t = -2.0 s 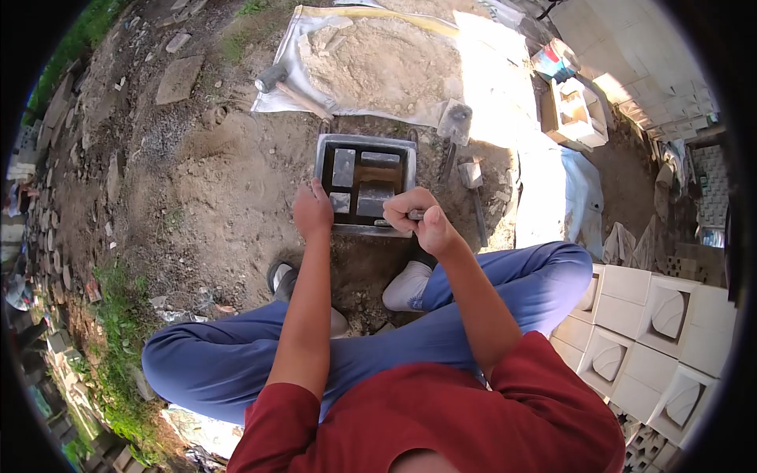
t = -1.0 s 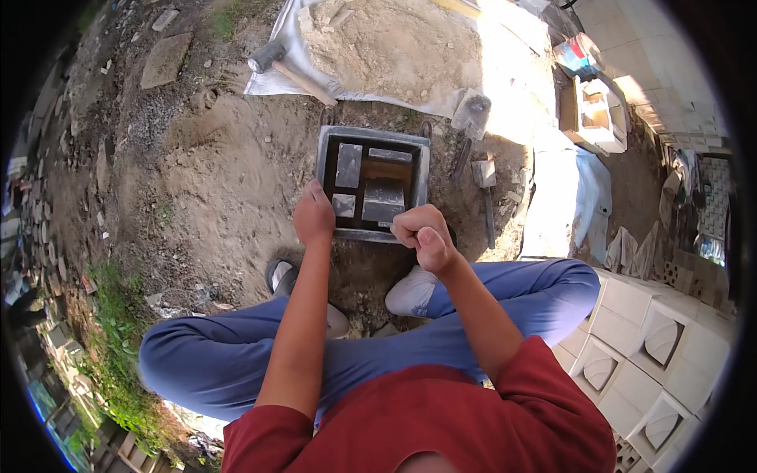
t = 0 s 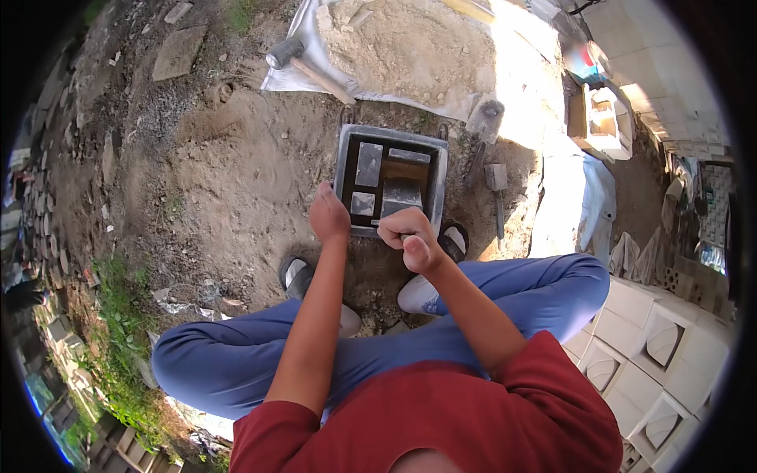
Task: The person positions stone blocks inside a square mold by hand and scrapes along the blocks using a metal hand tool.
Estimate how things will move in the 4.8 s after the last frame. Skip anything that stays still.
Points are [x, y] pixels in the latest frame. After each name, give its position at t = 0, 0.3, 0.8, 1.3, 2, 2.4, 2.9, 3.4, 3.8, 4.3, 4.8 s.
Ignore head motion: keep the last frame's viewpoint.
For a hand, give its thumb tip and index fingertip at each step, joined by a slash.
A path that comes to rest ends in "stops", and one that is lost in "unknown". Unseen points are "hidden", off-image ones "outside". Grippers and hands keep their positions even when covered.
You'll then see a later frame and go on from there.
metal scraper tool with flat blade: [400, 233] [392, 235] [388, 224] [382, 235] [364, 228] [359, 231] [382, 234] [392, 234] [403, 229] [436, 233] [439, 227]
left hand: [326, 183]/[332, 187] [315, 193]/[331, 187] [308, 192]/[321, 178] [290, 207]/[318, 183] [291, 225]/[331, 204] [298, 225]/[331, 206] [314, 218]/[325, 196] [341, 220]/[324, 199] [354, 217]/[332, 193] [354, 213]/[327, 190] [356, 211]/[327, 188]
right hand: [408, 240]/[411, 241] [392, 245]/[400, 248] [400, 225]/[398, 233] [348, 223]/[369, 239] [333, 217]/[357, 239] [331, 218]/[353, 238] [349, 223]/[370, 245] [366, 223]/[381, 244] [381, 220]/[394, 242] [412, 219]/[422, 241] [418, 213]/[429, 232]

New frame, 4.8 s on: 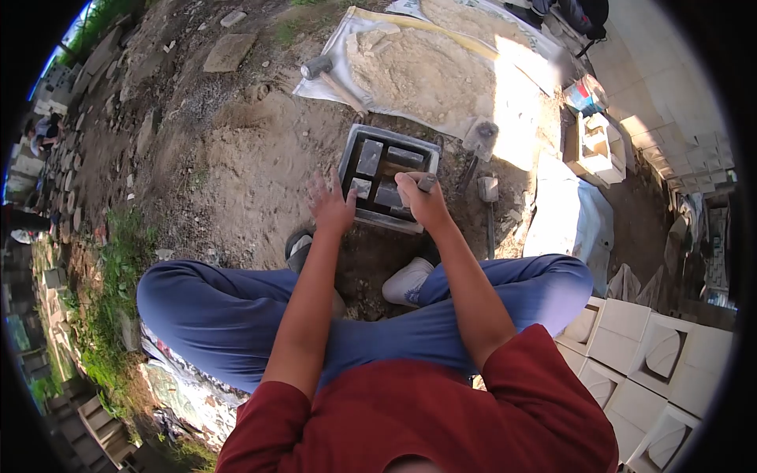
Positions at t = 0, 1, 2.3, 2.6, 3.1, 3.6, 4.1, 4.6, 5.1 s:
metal scraper tool with flat blade: [416, 190] [400, 189] [355, 179] [353, 184] [438, 151] [492, 159] [472, 156] [395, 128] [371, 135]
left hand: [353, 191]/[332, 170] [328, 165]/[332, 177] [296, 182]/[321, 173] [298, 181]/[323, 174] [350, 173]/[338, 155] [372, 187]/[358, 172] [368, 182]/[355, 172] [318, 174]/[307, 183] [322, 174]/[331, 183]
right hand: [398, 175]/[408, 196] [380, 178]/[384, 197] [336, 172]/[347, 184] [333, 176]/[345, 187] [436, 121]/[441, 152] [501, 132]/[499, 159] [479, 132]/[476, 163] [379, 111]/[394, 135] [353, 124]/[367, 144]

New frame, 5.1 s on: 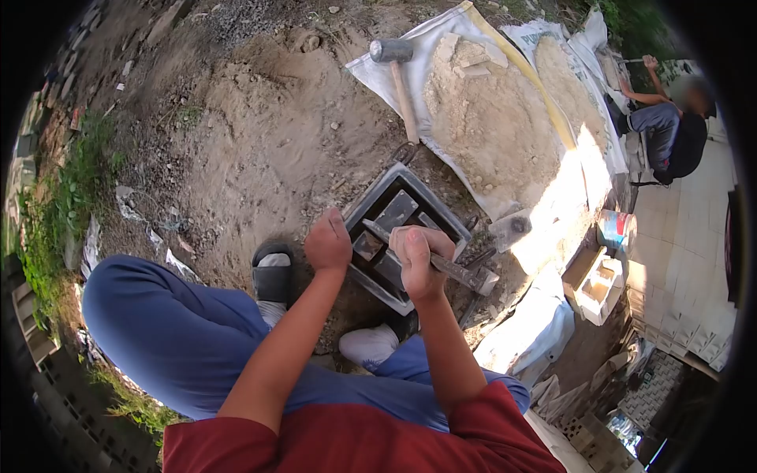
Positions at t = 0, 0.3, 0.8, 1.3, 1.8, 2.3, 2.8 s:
metal scraper tool with flat blade: [426, 255] [398, 255] [394, 244] [399, 250] [398, 274] [406, 258] [404, 261]
right hand: [413, 228]/[414, 257] [379, 242]/[389, 260] [386, 220]/[396, 251] [388, 232]/[394, 256] [393, 267]/[395, 277] [392, 246]/[395, 260] [393, 244]/[397, 263]

